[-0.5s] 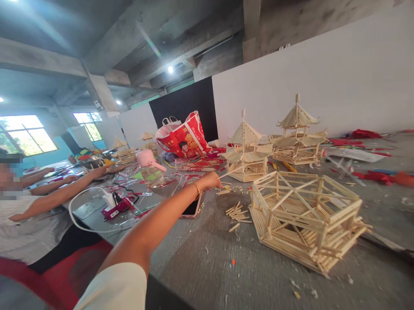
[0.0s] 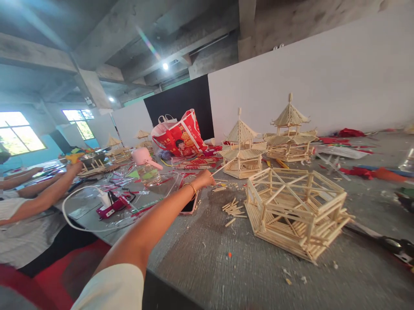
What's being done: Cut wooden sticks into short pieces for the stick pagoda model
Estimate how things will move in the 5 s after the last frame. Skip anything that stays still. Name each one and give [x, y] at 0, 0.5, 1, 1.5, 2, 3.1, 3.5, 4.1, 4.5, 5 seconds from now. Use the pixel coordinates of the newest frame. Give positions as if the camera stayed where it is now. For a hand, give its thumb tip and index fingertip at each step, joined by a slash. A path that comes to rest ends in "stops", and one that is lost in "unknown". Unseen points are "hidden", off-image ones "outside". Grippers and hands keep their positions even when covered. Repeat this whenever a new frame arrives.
long wooden stick: [223, 167] [201, 169] [227, 207] [230, 201] [241, 191] [244, 188] stops
short wooden stick piece: hidden [207, 197] [209, 217] [214, 251] [233, 232] [234, 227] stops
left hand: [215, 185]/[214, 185] [207, 199]/[201, 201] [225, 234]/[228, 247] [218, 232]/[231, 249] [234, 237]/[243, 246] [235, 224]/[246, 234] [238, 223]/[245, 234] [238, 220]/[243, 234] stops

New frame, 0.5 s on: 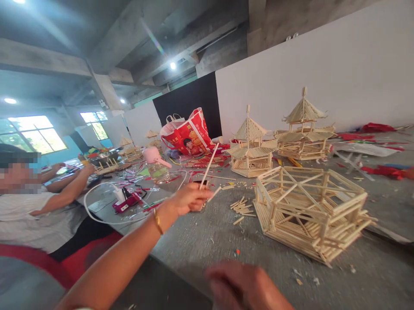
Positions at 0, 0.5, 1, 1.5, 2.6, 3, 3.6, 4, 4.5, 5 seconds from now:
long wooden stick: [209, 166] [234, 204] [238, 198] [248, 189] [252, 186] [254, 184] [255, 185] [255, 184] [255, 184] [251, 179]
short wooden stick piece: [214, 194] [217, 213] [221, 245] [240, 228] [241, 223] [242, 221] [241, 222] [241, 221] [241, 220] [235, 217]
left hand: [214, 196]/[209, 198] [232, 229]/[235, 243] [225, 227]/[238, 245] [241, 233]/[250, 243] [243, 220]/[254, 231] [245, 220]/[252, 230] [245, 217]/[250, 231] [246, 216]/[250, 230] [245, 216]/[248, 231] [239, 217]/[240, 230]
right hand: [211, 286]/[203, 285] [224, 229]/[220, 235] [227, 220]/[234, 244] [242, 197]/[244, 202] [240, 206]/[247, 201] [239, 203]/[247, 201] [240, 204]/[247, 202] [240, 203]/[247, 202] [240, 203]/[248, 202] [233, 209]/[238, 212]

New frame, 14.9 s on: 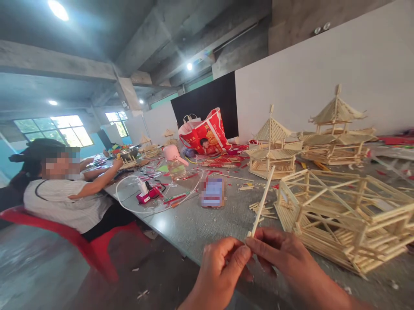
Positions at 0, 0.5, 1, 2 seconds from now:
short wooden stick piece: [248, 239] [249, 241] [248, 249] [252, 247]
left hand: [249, 247]/[254, 264] [251, 249]/[250, 264] [255, 249]/[257, 266] [258, 244]/[268, 255]
right hand: [246, 238]/[256, 257] [247, 240]/[256, 263] [247, 235]/[255, 258] [251, 227]/[256, 244]

